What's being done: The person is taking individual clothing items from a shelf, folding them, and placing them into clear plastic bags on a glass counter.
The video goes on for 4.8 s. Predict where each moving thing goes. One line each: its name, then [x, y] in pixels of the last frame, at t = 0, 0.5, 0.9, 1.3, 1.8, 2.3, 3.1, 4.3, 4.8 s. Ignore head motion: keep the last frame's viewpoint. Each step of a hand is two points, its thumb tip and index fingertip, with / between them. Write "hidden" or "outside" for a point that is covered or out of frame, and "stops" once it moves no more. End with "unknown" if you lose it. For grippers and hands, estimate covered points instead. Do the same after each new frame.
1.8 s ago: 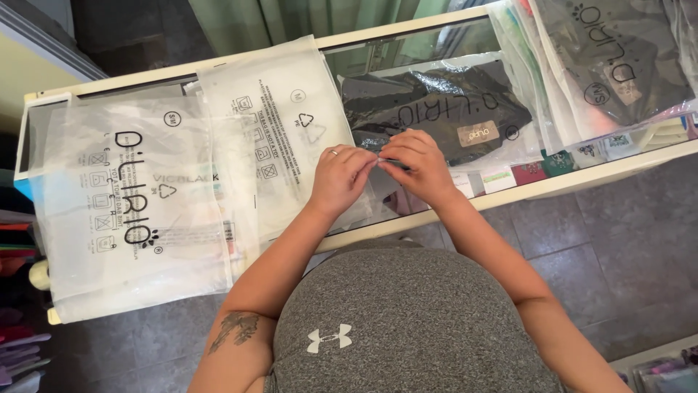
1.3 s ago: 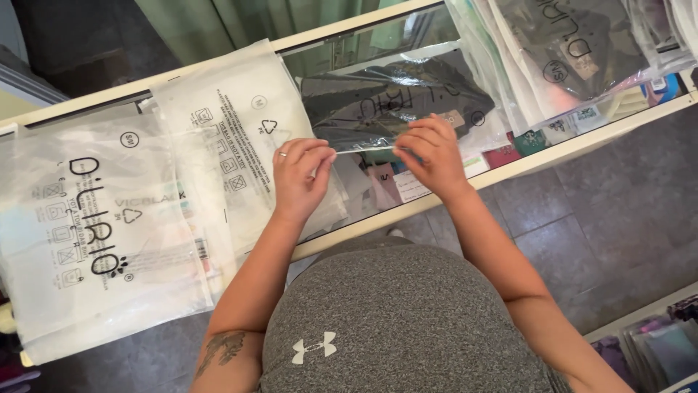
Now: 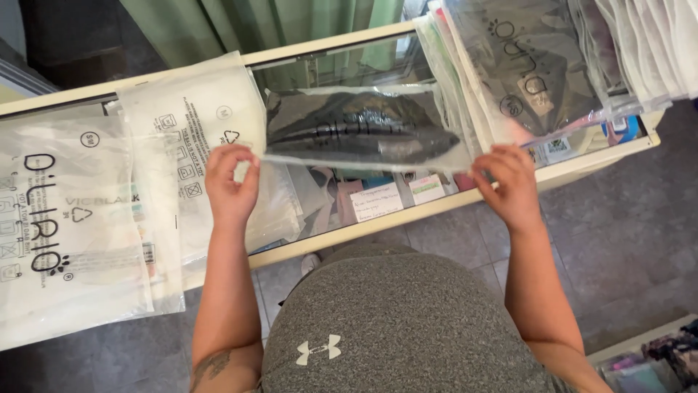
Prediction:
black garment in clear plastic bag: [360, 128] [362, 143] [362, 143] [360, 142] [360, 142] [373, 144] [612, 178] [546, 32] [538, 38]
left hand: [256, 157]/[252, 160] [372, 142]/[355, 101] [366, 145]/[349, 108] [366, 148]/[348, 111] [299, 167]/[278, 146] [294, 179]/[270, 156] [437, 178]/[440, 168] outside [576, 5]/outside
right hand: [471, 173]/[475, 168] [366, 153]/[375, 106] [362, 158]/[369, 112] [362, 160]/[368, 113] [436, 143]/[457, 126] [444, 120]/[448, 122] outside [513, 76]/[534, 32] [504, 83]/[524, 40]

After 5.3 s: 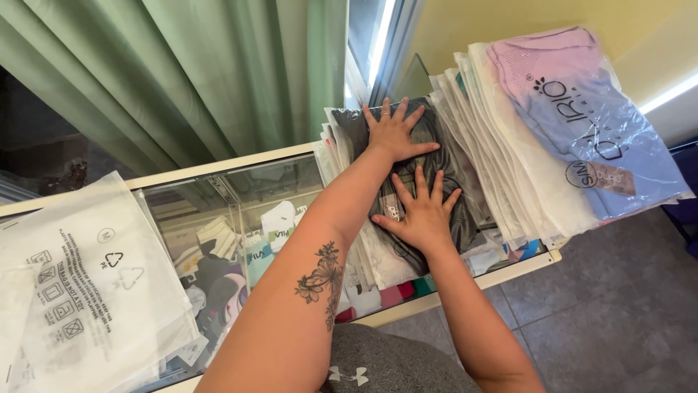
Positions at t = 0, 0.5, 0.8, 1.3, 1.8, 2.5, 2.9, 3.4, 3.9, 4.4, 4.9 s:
black garment in clear plastic bag: [404, 178] [405, 190] [399, 205] outside stops
left hand: [438, 148]/[422, 109] [439, 145]/[425, 107] [361, 161]/[364, 150] outside outside outside outside outside outside outside outside
right hand: [374, 219]/[394, 176] [376, 218]/[396, 177] [399, 202]/[413, 165] [345, 268]/[368, 295] outside outside outside outside outside outside outside

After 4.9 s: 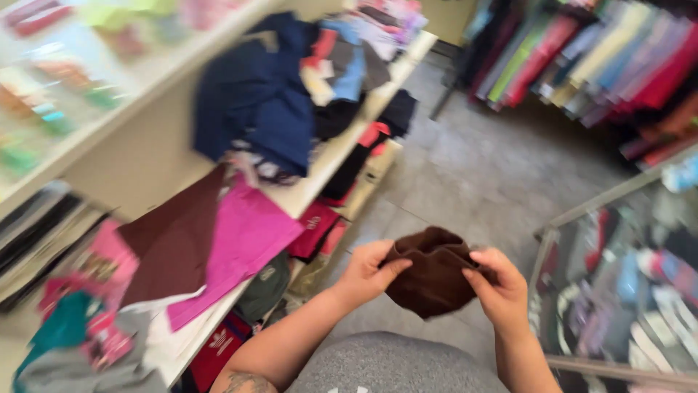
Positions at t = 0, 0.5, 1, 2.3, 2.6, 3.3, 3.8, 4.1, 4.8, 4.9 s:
brown shorts with tag: [431, 275] [686, 250] outside outside outside outside outside outside outside outside
left hand: [408, 260]/[409, 257] [604, 239]/[608, 236] outside outside outside outside outside outside outside outside
right hand: [465, 272]/[474, 254] [640, 295]/[649, 289] outside unknown

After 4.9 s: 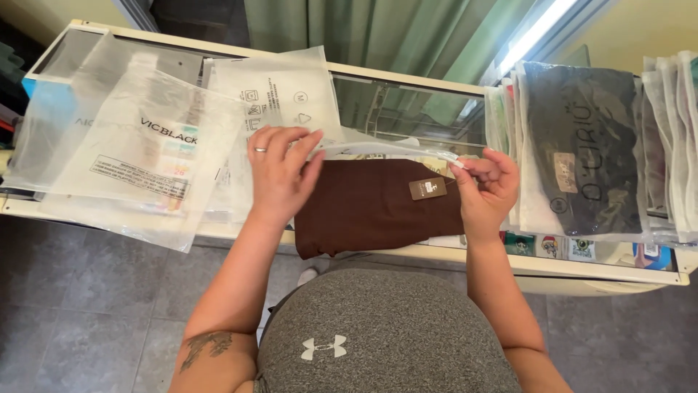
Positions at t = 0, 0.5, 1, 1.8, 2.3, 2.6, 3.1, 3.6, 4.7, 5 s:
clear D'Lirio zip bag: [365, 145] [350, 156] [353, 161] [410, 177] [445, 188] [470, 191] [508, 195] [518, 199] [496, 197] [468, 101]
left hand: [319, 152]/[320, 136] [434, 192]/[435, 180] [435, 197]/[432, 191] [422, 186]/[419, 184] [416, 185]/[414, 183] [411, 183]/[410, 181] [406, 183]/[405, 183] [404, 185]/[399, 184] [383, 170]/[383, 162] [341, 55]/[344, 45]
right hand: [454, 167]/[491, 149] [438, 192]/[460, 194] [443, 197]/[464, 210] [515, 201]/[541, 219] [556, 202]/[581, 220] [583, 201]/[608, 222] [623, 207]/[641, 233] [643, 208]/[663, 234] [668, 201]/[672, 209] [639, 113]/[652, 112]

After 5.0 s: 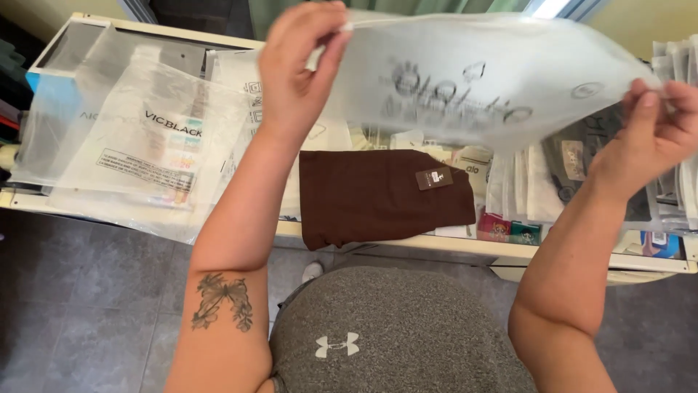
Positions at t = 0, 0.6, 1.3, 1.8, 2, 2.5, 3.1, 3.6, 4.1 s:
brown shorts with tag: [384, 196] [384, 196] [404, 195] [467, 226] [481, 226] [542, 242] [576, 229] [540, 220] [495, 210]
clear D'Lirio zip bag: [474, 82] [388, 117] [394, 117] [394, 117] [394, 117] [394, 117] [402, 125] [396, 128] [438, 119]
left hand: [345, 32]/[348, 22] [302, 167]/[299, 156] [334, 193]/[322, 188] [393, 223]/[389, 198] [448, 237]/[438, 209] [377, 165]/[376, 168] [391, 180]/[391, 173] [390, 177]/[387, 175] [420, 131]/[419, 131]
right hand: [650, 92]/[664, 91] [472, 174]/[478, 159] [449, 190]/[454, 182] [448, 219]/[443, 203] [466, 195]/[436, 197] [500, 219]/[514, 194] [534, 216]/[553, 199] [519, 212]/[536, 194] [478, 208]/[490, 187]

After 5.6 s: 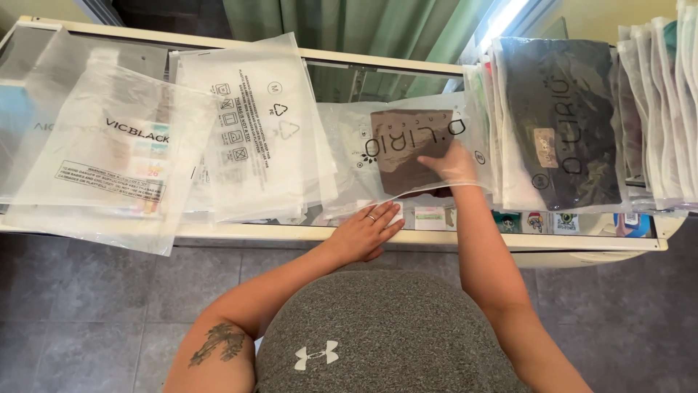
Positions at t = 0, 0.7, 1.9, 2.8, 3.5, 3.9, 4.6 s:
brown shorts with tag: [412, 151] [393, 148] [406, 150] [400, 147] [390, 152] stops
clear D'Lirio zip bag: [404, 147] [404, 142] [402, 149] [401, 149] [389, 160] stops
left hand: [380, 249]/[402, 221] [381, 250]/[404, 221] [380, 252]/[405, 221] [382, 251]/[404, 223] [362, 256]/[370, 246] [380, 175]/[378, 159] [386, 164]/[371, 124]
right hand: [419, 158]/[451, 147] [373, 142]/[373, 149] [348, 147]/[356, 134] [353, 181]/[369, 141] [368, 211]/[390, 170] [435, 187]/[445, 198] [398, 162]/[421, 128]

